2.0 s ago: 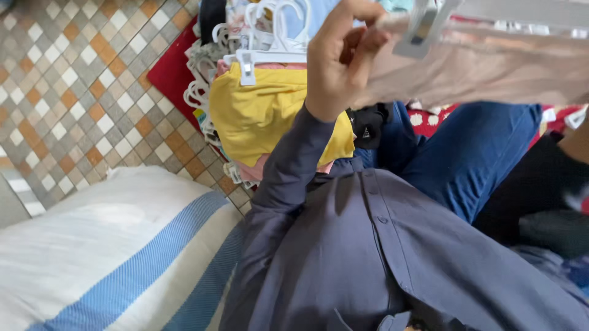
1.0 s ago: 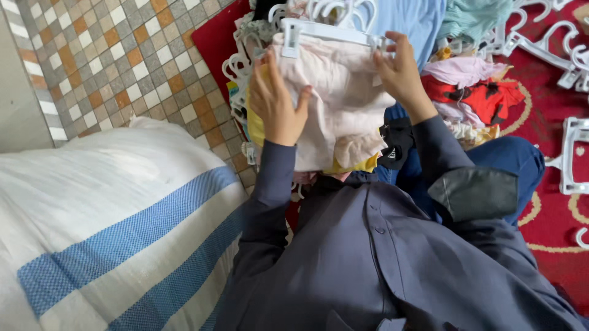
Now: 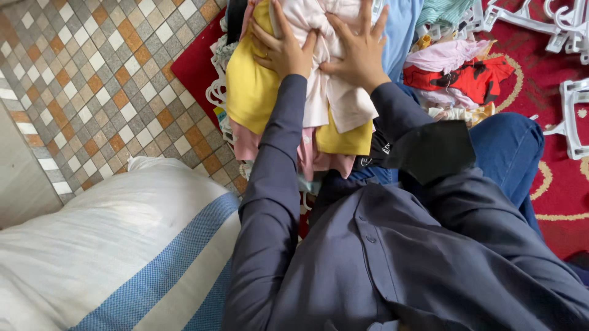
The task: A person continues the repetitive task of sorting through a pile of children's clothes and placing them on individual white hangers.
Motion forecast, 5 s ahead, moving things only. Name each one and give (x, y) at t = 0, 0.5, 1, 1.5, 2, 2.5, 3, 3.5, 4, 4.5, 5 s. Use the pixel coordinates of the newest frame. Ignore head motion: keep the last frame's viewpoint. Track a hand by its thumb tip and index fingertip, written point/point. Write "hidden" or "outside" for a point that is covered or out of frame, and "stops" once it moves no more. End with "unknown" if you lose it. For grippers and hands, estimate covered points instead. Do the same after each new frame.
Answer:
pale pink shorts on a white hanger: (327, 51) (331, 53) (326, 65) (330, 60) stops
stack of children's clothes on hangers: (285, 92) (295, 90) (302, 94) stops
red shorts with black print: (465, 77) (465, 77) (465, 77) (468, 75) (486, 95) (504, 105) (498, 100) (548, 124) (588, 155) (505, 137) (460, 137)
small pink shorts: (445, 55) (445, 55) (445, 55) (451, 52) (515, 127) (534, 140) (491, 130) stops
left hand: (315, 31)/(273, 7) (310, 36)/(266, 15) (341, 93)/(316, 72) (388, 157)/(398, 142) (418, 146)/(427, 126) (458, 102)/(454, 86) (484, 83)/(477, 96) (507, 114)/(519, 99) (492, 156)/(498, 127) (455, 130)/(460, 121) (398, 167)/(408, 160)
right hand: (322, 67)/(329, 16) (359, 90)/(365, 64) (449, 109)/(460, 95) (458, 94)/(457, 87) (531, 105)/(542, 111) (549, 114)/(567, 122) (534, 127)/(552, 113) outside/(585, 102) outside (550, 155)/(543, 151) (553, 144)/(551, 132)

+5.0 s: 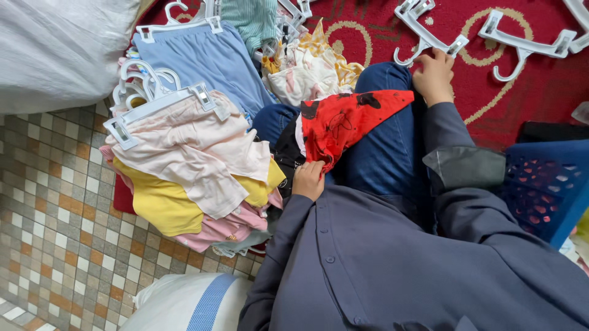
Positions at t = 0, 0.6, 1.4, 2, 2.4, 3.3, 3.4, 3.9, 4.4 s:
red shorts with black print: (345, 120) (342, 123) (338, 129) (326, 135) (330, 135) (309, 124) (316, 119) (334, 147) (317, 139)
white clip hanger: (426, 35) (416, 49) (360, 53) (322, 157) (298, 174) (353, 98) (351, 105) (344, 122) (379, 127)
left hand: (322, 173)/(324, 162) (323, 171)/(324, 163) (299, 164)/(297, 161) (294, 171)/(301, 167) (299, 173)/(305, 173) (282, 136)/(285, 130) (294, 134)/(297, 130) (341, 137)/(340, 135) (303, 131)/(309, 118)
right hand: (421, 70)/(416, 61) (425, 83)/(425, 82) (395, 79)/(401, 61) (338, 125)/(346, 90) (303, 168)/(309, 159) (354, 119)/(360, 114) (359, 124)/(365, 120) (354, 133)/(355, 118) (398, 122)/(400, 99)

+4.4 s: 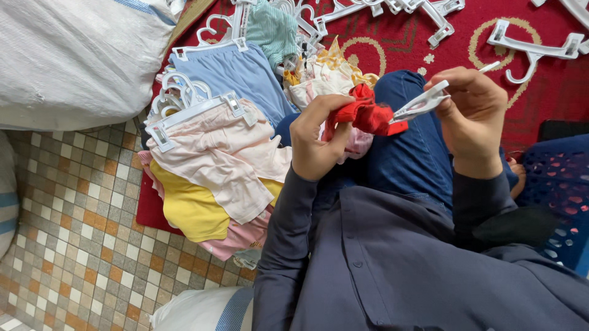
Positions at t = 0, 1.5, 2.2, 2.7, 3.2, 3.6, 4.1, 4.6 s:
red shorts with black print: (366, 114) (437, 135) (460, 139) (419, 135) (426, 143) (390, 138) (389, 162) (386, 162)
white clip hanger: (423, 101) (430, 86) (432, 79) (405, 85) (405, 91) (402, 109) (391, 130) (382, 127)
left hand: (345, 116)/(353, 102) (344, 119)/(334, 89) (360, 124)/(363, 121) (348, 121)/(346, 121) (384, 136)/(359, 111) (372, 127)/(388, 116) (385, 139)/(409, 130) (397, 143)/(414, 134)
right hand: (438, 101)/(437, 81) (524, 136)/(490, 86) (573, 85)/(534, 104) (509, 86)/(491, 106) (513, 84)/(457, 98) (426, 101)/(412, 89) (404, 129)/(388, 121) (398, 131)/(389, 125)

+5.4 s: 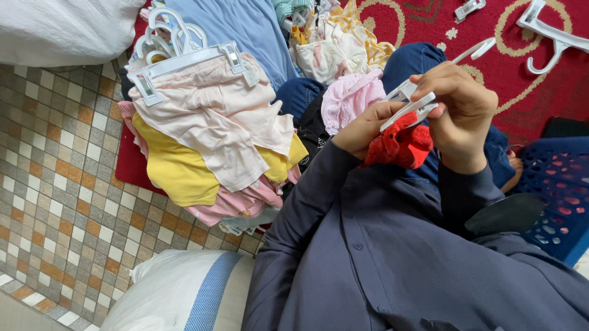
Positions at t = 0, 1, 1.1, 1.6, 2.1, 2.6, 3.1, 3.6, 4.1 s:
red shorts with black print: (400, 144) (460, 146) (463, 151) (381, 169) (372, 180) (356, 154) (357, 132) (358, 129) (354, 126)
white clip hanger: (410, 101) (450, 94) (449, 100) (392, 130) (404, 144) (414, 134) (394, 107) (392, 107) (382, 99)
left hand: (409, 122)/(425, 113) (340, 116)/(371, 115) (320, 122)/(367, 111) (337, 160)/(321, 161) (369, 188)/(356, 153) (346, 144)/(353, 134) (352, 126)/(359, 124) (357, 119)/(359, 121) (354, 108)/(353, 108)
right hand: (433, 108)/(414, 97) (588, 88)/(571, 109) outside/(566, 120) (494, 137)/(500, 115) (415, 148)/(395, 137) (429, 140)/(408, 119) (424, 107)/(418, 107) (408, 97)/(408, 103) (377, 95)/(369, 94)

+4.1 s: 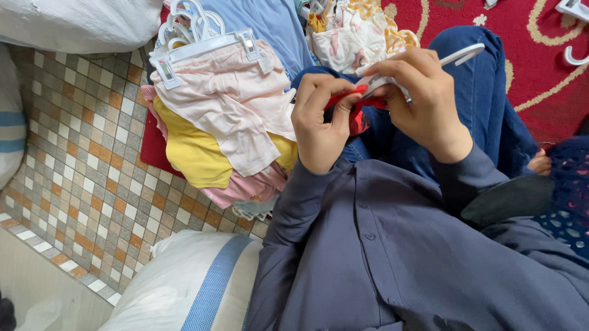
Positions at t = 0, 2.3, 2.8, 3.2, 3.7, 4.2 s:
red shorts with black print: (357, 109) (236, 98) (226, 108) stops
small pink shorts: (385, 94) (385, 94) (385, 94) (385, 94) (445, 44) outside
white clip hanger: (387, 81) (147, 84) (178, 70) stops
left hand: (354, 87)/(353, 87) (156, 74)/(147, 76) (193, 101)/(146, 118) (347, 89)/(320, 82) (379, 100)/(380, 85) (389, 83)/(377, 64)

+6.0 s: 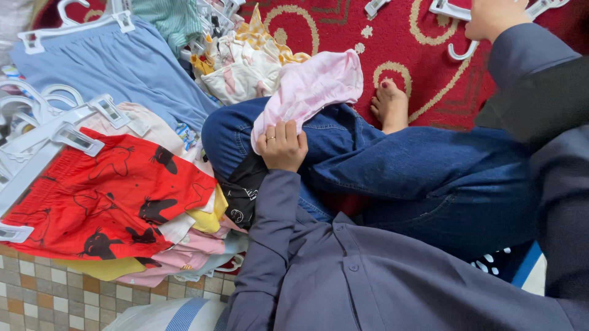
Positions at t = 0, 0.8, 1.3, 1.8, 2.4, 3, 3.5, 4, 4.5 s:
small pink shorts: (308, 92) (303, 107) (299, 187) (314, 251) (323, 231) (310, 219) (340, 207) (367, 209) (369, 199)
white clip hanger: (479, 14) (382, 26) (367, 71) (339, 153) (356, 143) (348, 126) (355, 129) (361, 130) (361, 129)
left hand: (295, 124)/(293, 125) (303, 130)/(295, 128) (306, 154)/(293, 139) (313, 168)/(315, 152) (306, 178)/(295, 173) (296, 180)/(295, 176) (319, 173)/(327, 174) (335, 166)/(348, 169) (342, 167)/(349, 156)
right hand: (466, 36)/(476, 14) outside unknown

